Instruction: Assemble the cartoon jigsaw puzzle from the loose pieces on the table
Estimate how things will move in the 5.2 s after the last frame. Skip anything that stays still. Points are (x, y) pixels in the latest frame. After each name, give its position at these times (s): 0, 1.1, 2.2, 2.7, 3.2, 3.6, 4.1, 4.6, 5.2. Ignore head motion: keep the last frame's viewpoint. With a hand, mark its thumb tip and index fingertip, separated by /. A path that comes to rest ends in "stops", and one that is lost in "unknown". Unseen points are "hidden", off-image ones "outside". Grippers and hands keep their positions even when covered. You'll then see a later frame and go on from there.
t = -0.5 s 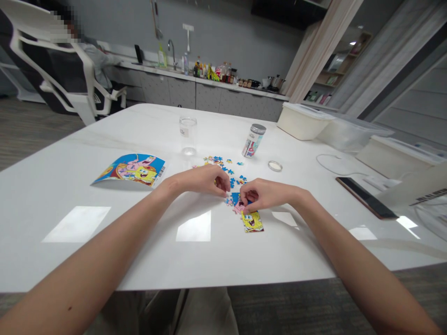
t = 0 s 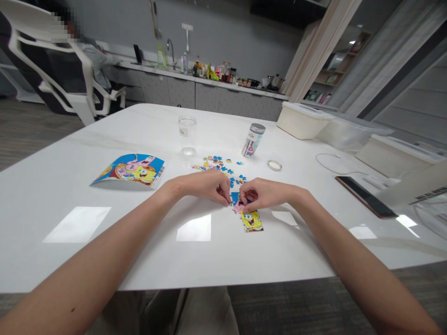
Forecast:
blue puzzle piece: hidden hidden hidden (241, 178) (242, 177) (234, 186) (233, 193) (233, 195) (234, 197)
right hand: (244, 213)/(246, 207) (243, 213)/(246, 207) (244, 213)/(247, 208) (245, 177)/(244, 177) (243, 179)/(245, 178) (237, 190)/(235, 190) (235, 192)/(232, 193) (235, 195)/(231, 196) (239, 176)/(238, 179)

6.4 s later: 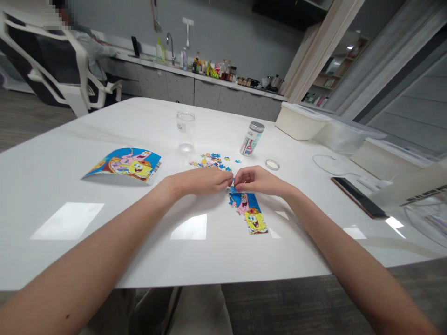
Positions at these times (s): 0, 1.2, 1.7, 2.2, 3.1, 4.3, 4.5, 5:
blue edge puzzle piece: (231, 188) (226, 197) stops
left hand: (229, 183)/(225, 190) (226, 193)/(223, 196) (227, 196)/(224, 195) stops
right hand: (236, 191)/(235, 187) (236, 191)/(236, 189) (237, 192)/(236, 190) (237, 201)/(235, 196) stops

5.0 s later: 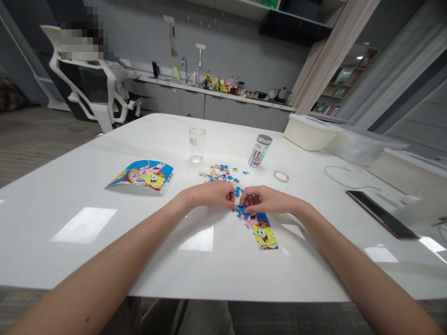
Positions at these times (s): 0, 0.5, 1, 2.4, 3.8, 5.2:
left hand: (235, 209)/(229, 208) (236, 209)/(231, 208) (237, 201)/(229, 202) (216, 178)/(216, 174) (212, 183)/(214, 181) (202, 178)/(205, 177)
right hand: (244, 214)/(241, 208) (243, 206)/(240, 200) (254, 183)/(251, 185) (229, 181)/(227, 178) (220, 189)/(215, 180) (218, 184)/(212, 182)

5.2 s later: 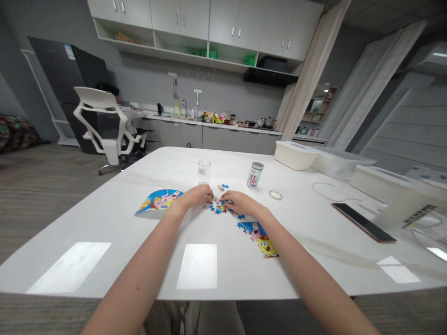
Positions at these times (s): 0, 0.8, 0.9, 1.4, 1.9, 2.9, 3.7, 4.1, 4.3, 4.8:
left hand: (211, 201)/(213, 200) (214, 200)/(213, 198) (214, 201)/(213, 198) (215, 202)/(214, 198) (219, 203)/(217, 201) (216, 203)/(213, 201) (216, 203)/(212, 201) (217, 203)/(212, 202) stops
right hand: (224, 205)/(219, 203) (226, 203)/(222, 200) (226, 203)/(222, 200) (226, 202)/(221, 201) (227, 202)/(221, 202) (229, 202)/(224, 202) (236, 205)/(230, 201) (243, 199)/(239, 199) (243, 203)/(235, 200) (237, 210)/(232, 201)

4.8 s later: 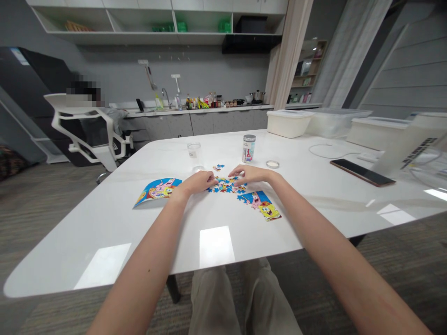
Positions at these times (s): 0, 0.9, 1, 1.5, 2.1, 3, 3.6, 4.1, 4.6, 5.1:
left hand: (217, 182)/(211, 185) (218, 181)/(211, 186) (218, 180)/(211, 186) (218, 180)/(212, 186) (218, 180)/(212, 183) (214, 176)/(216, 176) (220, 182)/(219, 182) (224, 181)/(222, 175) (226, 175)/(222, 170) (228, 175)/(223, 170)
right hand: (235, 186)/(229, 179) (234, 183)/(228, 178) (235, 180)/(230, 177) (237, 178)/(230, 175) (237, 179)/(230, 177) (240, 179)/(230, 177) (234, 178)/(230, 178) (237, 178)/(229, 177) (229, 177)/(227, 176) (229, 175)/(227, 177)

